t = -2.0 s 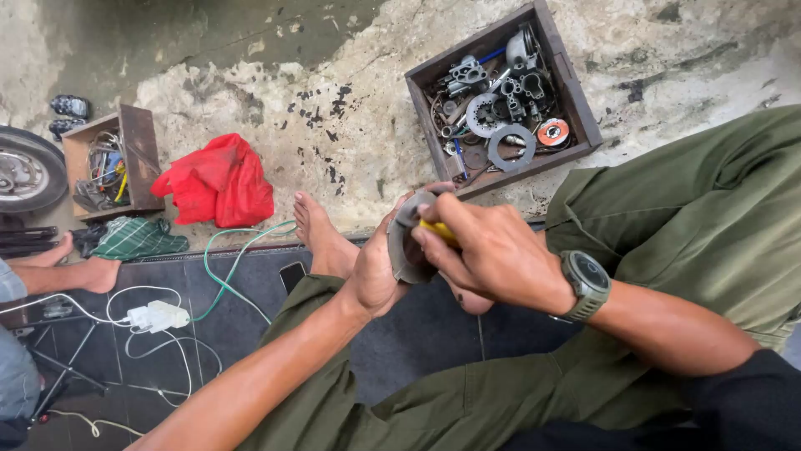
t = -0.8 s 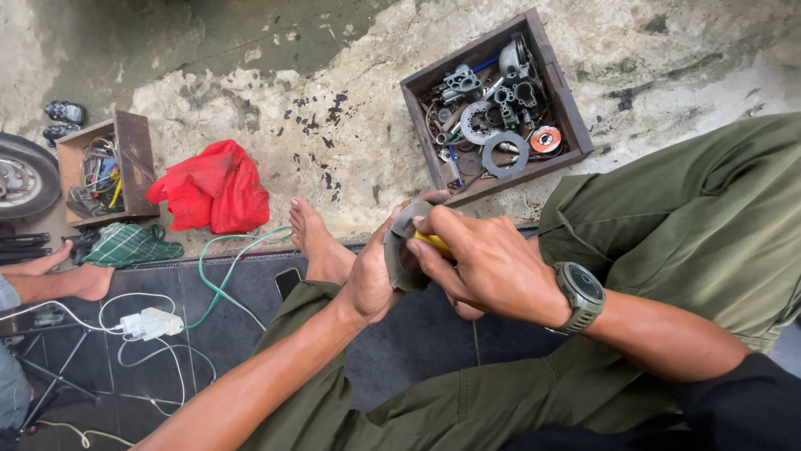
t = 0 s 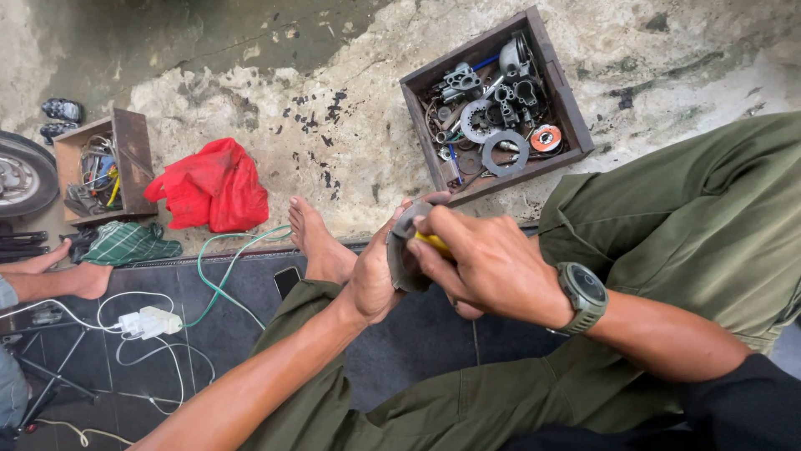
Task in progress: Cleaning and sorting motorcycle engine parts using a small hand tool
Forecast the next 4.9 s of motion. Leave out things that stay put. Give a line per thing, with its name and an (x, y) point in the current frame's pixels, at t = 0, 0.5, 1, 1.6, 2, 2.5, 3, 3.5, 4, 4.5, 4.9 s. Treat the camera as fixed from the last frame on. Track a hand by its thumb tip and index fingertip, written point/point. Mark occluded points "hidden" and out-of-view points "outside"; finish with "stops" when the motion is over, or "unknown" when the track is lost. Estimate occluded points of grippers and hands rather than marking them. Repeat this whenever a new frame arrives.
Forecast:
grey metal clutch plate ring: (412, 247) (409, 246) (411, 246) (416, 255) (412, 245) (411, 245) (412, 244) (414, 242) (424, 227) stops
yellow-handled utility knife: (433, 241) (434, 237) (434, 238) (430, 243) (435, 236) (433, 239) (435, 235) (441, 225) (456, 205) (461, 202) (453, 226)
left hand: (403, 214)/(442, 199) (401, 207)/(442, 198) (402, 206)/(441, 197) (410, 207)/(449, 207) (405, 205)/(443, 210) (404, 205)/(444, 196) (399, 213)/(434, 194) (395, 204)/(432, 186) (381, 197)/(446, 169) (386, 198)/(436, 148) (391, 199)/(433, 148)
right hand: (420, 247)/(426, 235) (421, 244)/(429, 232) (421, 244)/(429, 232) (419, 248)/(429, 236) (421, 245)/(431, 228) (422, 245)/(427, 234) (420, 244)/(429, 228) (424, 227)/(432, 212) (433, 210)/(442, 196) (450, 216)/(445, 189) (441, 242)/(429, 210)

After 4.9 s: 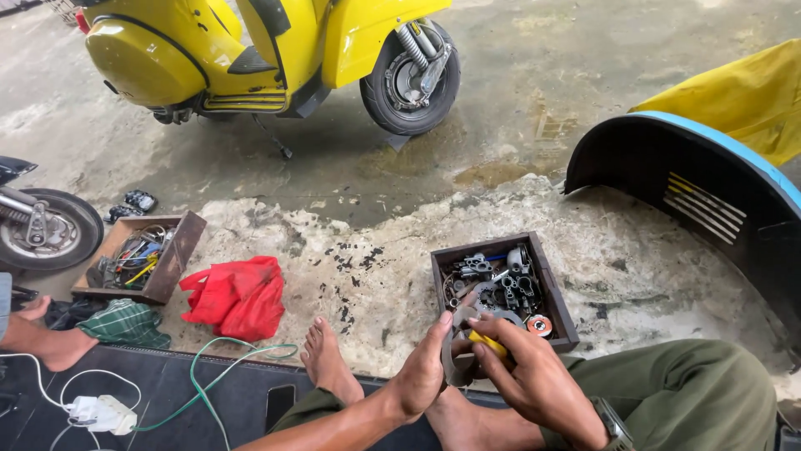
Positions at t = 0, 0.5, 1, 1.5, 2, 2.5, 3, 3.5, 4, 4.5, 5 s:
right hand: (478, 351)/(470, 329) (477, 347)/(473, 322) (478, 348)/(479, 331) (482, 340)/(482, 329) (482, 338)/(478, 323) (483, 340)/(481, 326) (479, 345)/(476, 330) (479, 345)/(476, 325) (479, 343)/(477, 324) (479, 340)/(477, 327) (479, 335)/(475, 325)

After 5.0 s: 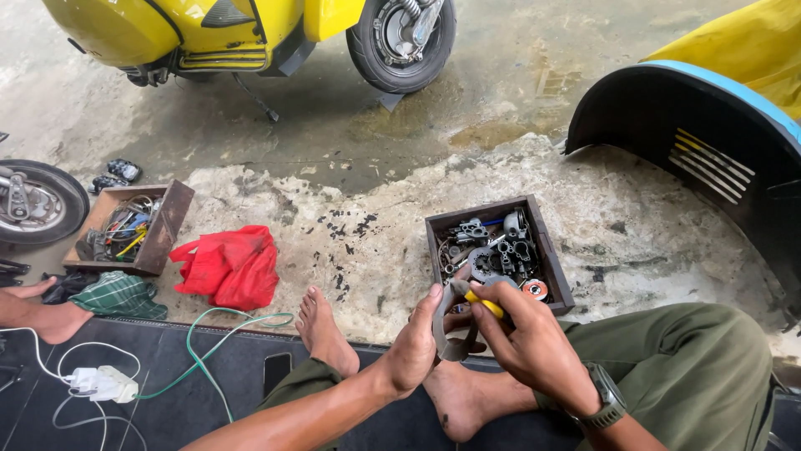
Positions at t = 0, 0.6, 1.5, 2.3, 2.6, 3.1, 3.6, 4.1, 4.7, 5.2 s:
left hand: (438, 286)/(475, 267) (435, 285)/(470, 267) (436, 285)/(473, 267) (434, 282)/(476, 272) (435, 285)/(472, 270) (435, 285)/(483, 286) (434, 285)/(469, 269) (436, 286)/(474, 267) (440, 280)/(479, 262) (442, 279)/(487, 254)

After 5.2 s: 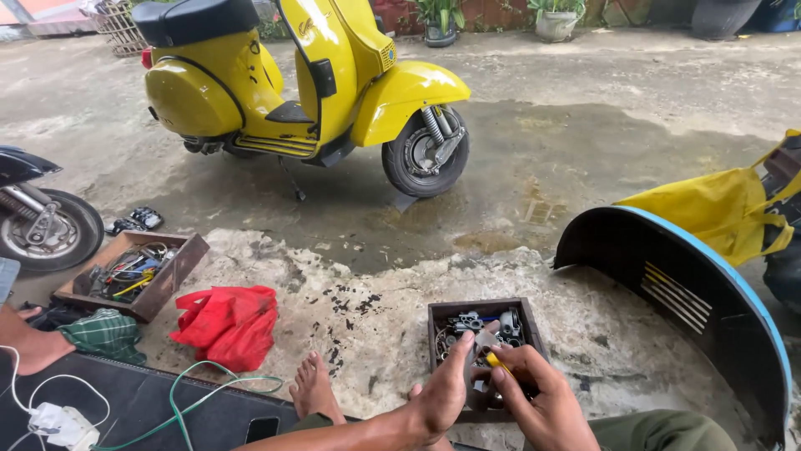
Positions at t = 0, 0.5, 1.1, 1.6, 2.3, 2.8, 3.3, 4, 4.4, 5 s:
left hand: (468, 332)/(501, 321) (472, 335)/(507, 321) (470, 334)/(504, 326) (472, 335)/(505, 329) (469, 335)/(501, 328) (471, 335)/(508, 329) (470, 338)/(507, 332) (473, 339)/(509, 335) (472, 340)/(509, 336) (471, 336)/(513, 359)

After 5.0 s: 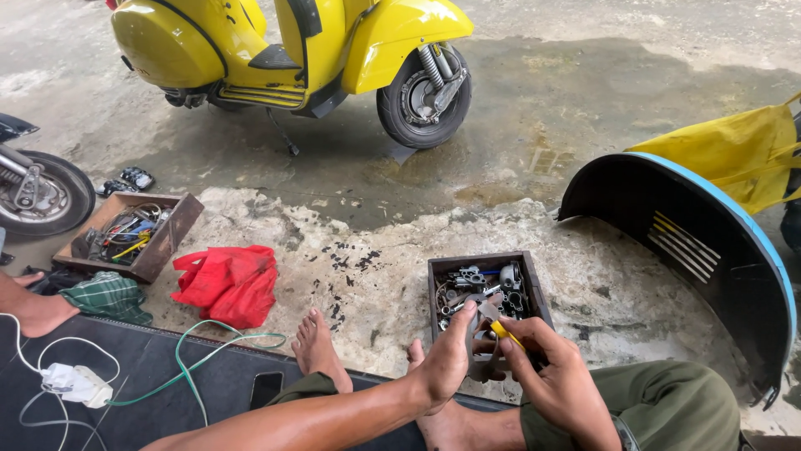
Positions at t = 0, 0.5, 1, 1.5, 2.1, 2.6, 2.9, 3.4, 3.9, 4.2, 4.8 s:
left hand: (471, 300)/(515, 322) (468, 301)/(506, 295) (467, 300)/(503, 294) (464, 301)/(497, 294) (456, 301)/(492, 295) (454, 302)/(488, 296) (458, 302)/(489, 299) (454, 301)/(489, 296) (457, 301)/(497, 315) (455, 301)/(490, 299) (453, 301)/(488, 298)
right hand: (503, 346)/(497, 328) (502, 352)/(495, 338) (502, 346)/(496, 331) (495, 357)/(487, 341) (496, 353)/(491, 340) (496, 348)/(492, 335) (495, 355)/(489, 342) (496, 348)/(494, 336) stops

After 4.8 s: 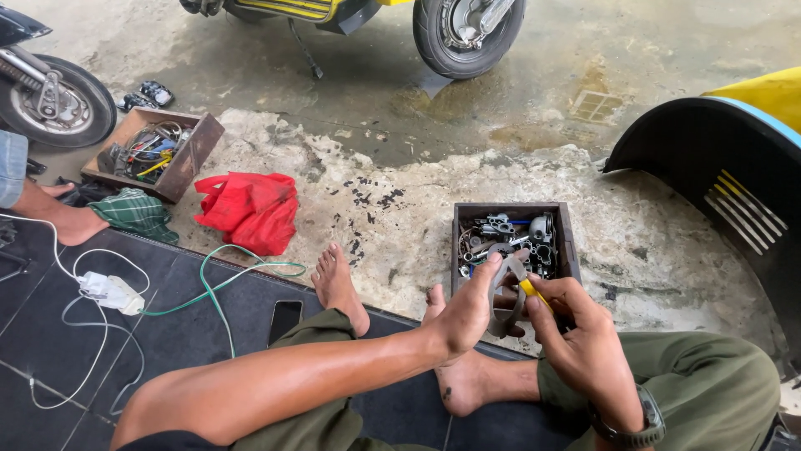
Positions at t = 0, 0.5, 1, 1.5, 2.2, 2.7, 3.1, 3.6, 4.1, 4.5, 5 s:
left hand: (494, 254)/(530, 253) (494, 255)/(532, 257) (495, 255)/(539, 283) (496, 256)/(527, 259) (495, 255)/(532, 263) (494, 254)/(538, 283) (492, 254)/(538, 287) (494, 258)/(521, 259) (494, 256)/(530, 255) (492, 260)/(503, 255) (495, 255)/(536, 274)

